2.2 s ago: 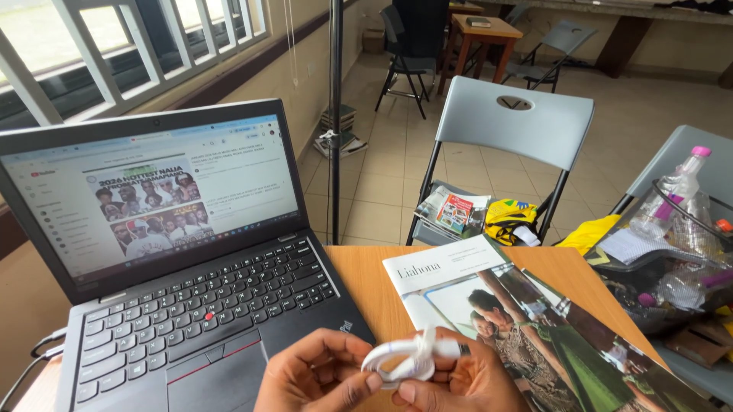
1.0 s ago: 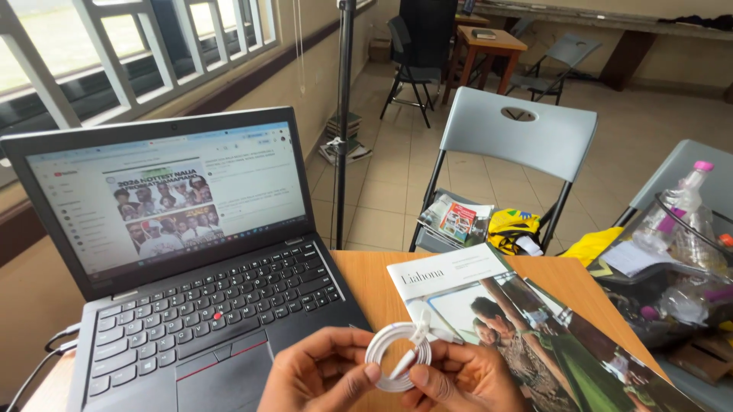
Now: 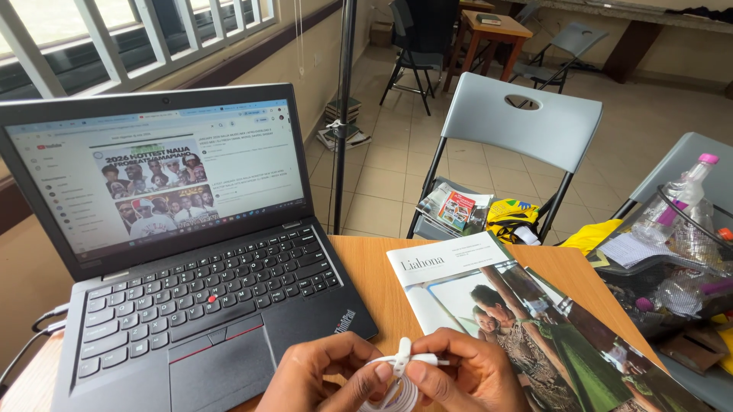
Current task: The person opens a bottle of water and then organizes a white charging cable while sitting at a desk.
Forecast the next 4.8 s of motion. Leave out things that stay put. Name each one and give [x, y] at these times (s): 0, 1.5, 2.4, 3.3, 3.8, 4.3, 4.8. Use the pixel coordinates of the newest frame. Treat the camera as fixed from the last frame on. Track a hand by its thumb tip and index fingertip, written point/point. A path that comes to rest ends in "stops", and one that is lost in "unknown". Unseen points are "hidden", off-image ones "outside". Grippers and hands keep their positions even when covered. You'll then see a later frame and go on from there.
coiled white charging cable: [392, 383] [389, 347] [398, 338] [393, 360] [386, 380] [401, 385] [405, 387]
left hand: [385, 368]/[383, 376] [373, 346]/[375, 330] [371, 351]/[373, 329] [380, 367]/[381, 346] [383, 368]/[387, 359] [385, 369]/[386, 371] [387, 371]/[390, 373]
right hand: [418, 367]/[411, 354] [411, 377]/[405, 355] [416, 370]/[411, 357] [420, 360]/[407, 345] [416, 361]/[406, 354] [422, 372]/[416, 368] [432, 374]/[427, 372]

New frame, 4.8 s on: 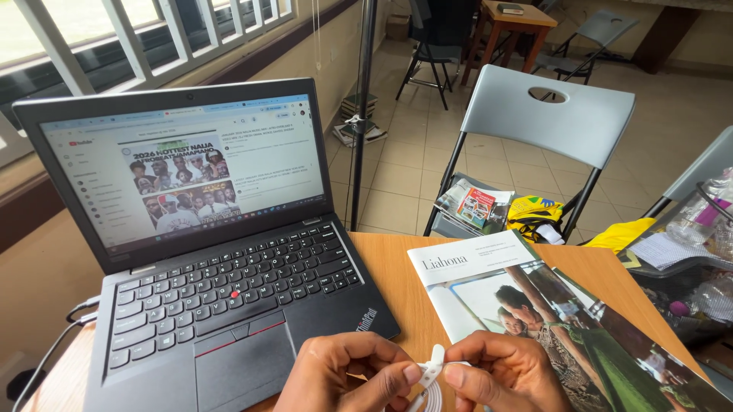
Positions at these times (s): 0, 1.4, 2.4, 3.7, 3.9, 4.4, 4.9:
coiled white charging cable: [426, 387] [417, 366] [413, 394] [405, 367] [394, 365] [408, 350] [416, 354]
left hand: [409, 370]/[411, 372] [402, 364]/[405, 351] [411, 387]/[407, 383] [400, 374]/[404, 348] [398, 364]/[394, 353] [393, 346]/[393, 333] [393, 350]/[384, 342]
right hand: [454, 374]/[448, 372] [436, 367]/[424, 352] [435, 378]/[424, 369] [436, 367]/[424, 340] [420, 360]/[412, 333] [429, 352]/[430, 328] [439, 355]/[442, 344]

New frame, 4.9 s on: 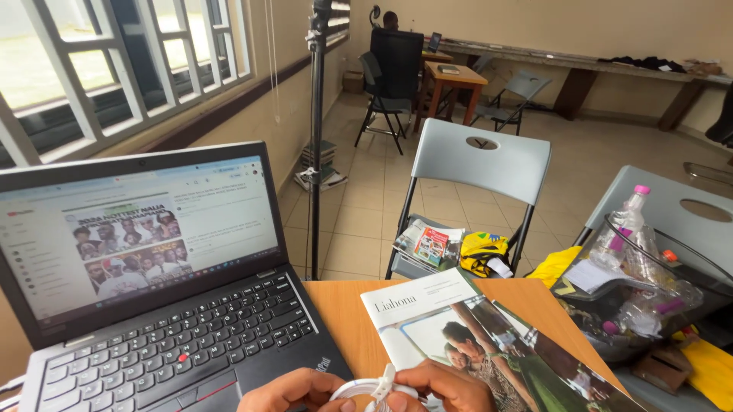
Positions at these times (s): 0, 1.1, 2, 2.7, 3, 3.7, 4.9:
coiled white charging cable: [372, 396] [355, 372] [369, 389] [372, 390] [361, 386] [371, 403] [376, 385]
left hand: [350, 395]/[341, 387] [345, 383]/[340, 366] [344, 394]/[341, 383] [354, 398]/[353, 399] [350, 392]/[344, 392] [355, 406]/[354, 396] [353, 397]/[352, 387]
right hand: [395, 394]/[398, 382] [426, 386]/[482, 310] [389, 408]/[386, 392] [398, 398]/[397, 370] [439, 388]/[442, 345] [398, 403]/[399, 383] [408, 392]/[404, 369]

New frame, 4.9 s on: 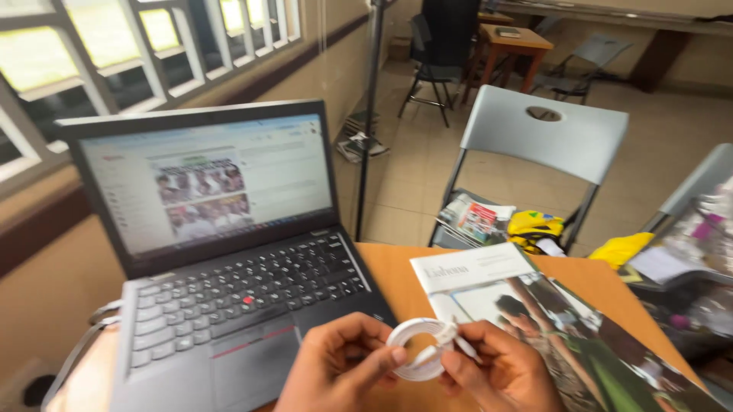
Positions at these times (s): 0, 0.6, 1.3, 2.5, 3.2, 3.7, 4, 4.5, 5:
right hand: [452, 359]/[447, 337] [447, 358]/[439, 341] [440, 367]/[440, 339] [455, 368]/[507, 286] [456, 363]/[442, 333] [439, 372]/[446, 328] [440, 369]/[441, 330] [438, 376]/[433, 345] [442, 367]/[440, 348]

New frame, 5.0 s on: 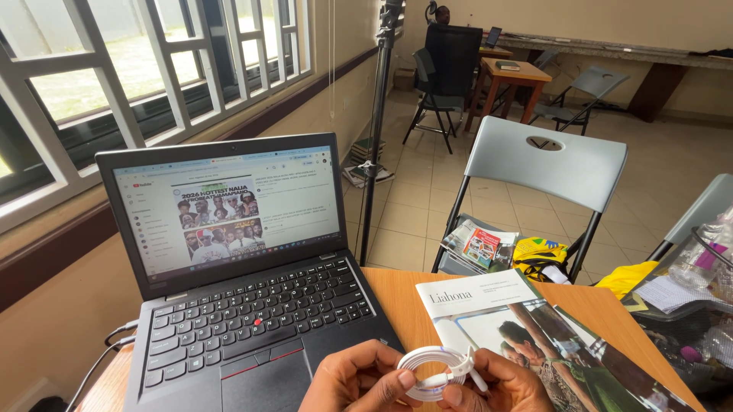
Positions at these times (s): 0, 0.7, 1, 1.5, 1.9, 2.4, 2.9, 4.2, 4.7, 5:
coiled white charging cable: [433, 373] [431, 369] [422, 376] [426, 382] [429, 385] [431, 392] [422, 385] [433, 386] [429, 382] [445, 390]
left hand: [406, 374]/[409, 373] [415, 379]/[412, 373] [412, 374]/[412, 370] [422, 379]/[422, 373] [421, 384]/[417, 376] [420, 391]/[416, 386] [417, 379]/[419, 365] [421, 384]/[420, 380] [418, 373]/[426, 362] [436, 393]/[435, 383]
right hand: [452, 383]/[450, 365] [459, 370]/[455, 361] [447, 382]/[444, 362] [451, 386]/[446, 364] [457, 384]/[452, 369] [448, 391]/[449, 374] [442, 393]/[439, 356] [457, 377]/[458, 366] [448, 395]/[446, 351] [469, 396]/[469, 362]

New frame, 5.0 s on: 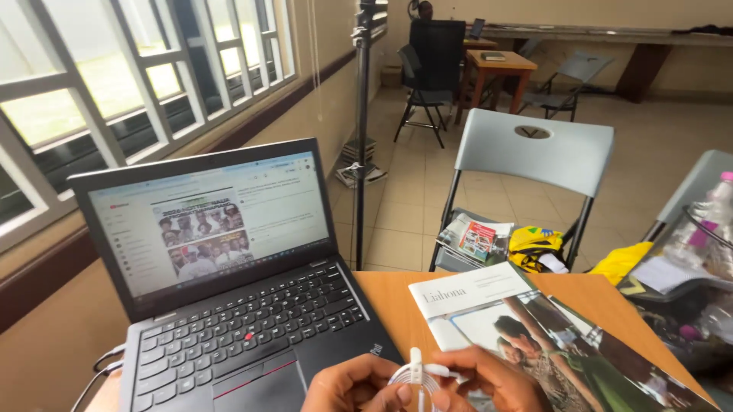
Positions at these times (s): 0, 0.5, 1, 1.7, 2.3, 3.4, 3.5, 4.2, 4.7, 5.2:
coiled white charging cable: [415, 387] [400, 389] [396, 394] [403, 396] [402, 385] [409, 378] [406, 383] [411, 375] [399, 374] [401, 376]
left hand: [405, 391]/[405, 380] [393, 380]/[394, 375] [388, 383]/[391, 372] [394, 389]/[398, 385] [391, 380]/[395, 374] [394, 380]/[401, 362] [392, 384]/[397, 369] [395, 381]/[397, 373] [388, 372]/[390, 360] [389, 369]/[390, 364]
right hand: [439, 391]/[439, 356] [461, 371]/[577, 309] [463, 371]/[570, 322] [421, 394]/[418, 378] [424, 394]/[416, 359] [430, 384]/[424, 357] [428, 385]/[417, 360] [421, 386]/[416, 363] [419, 384]/[407, 355] [427, 383]/[416, 360]

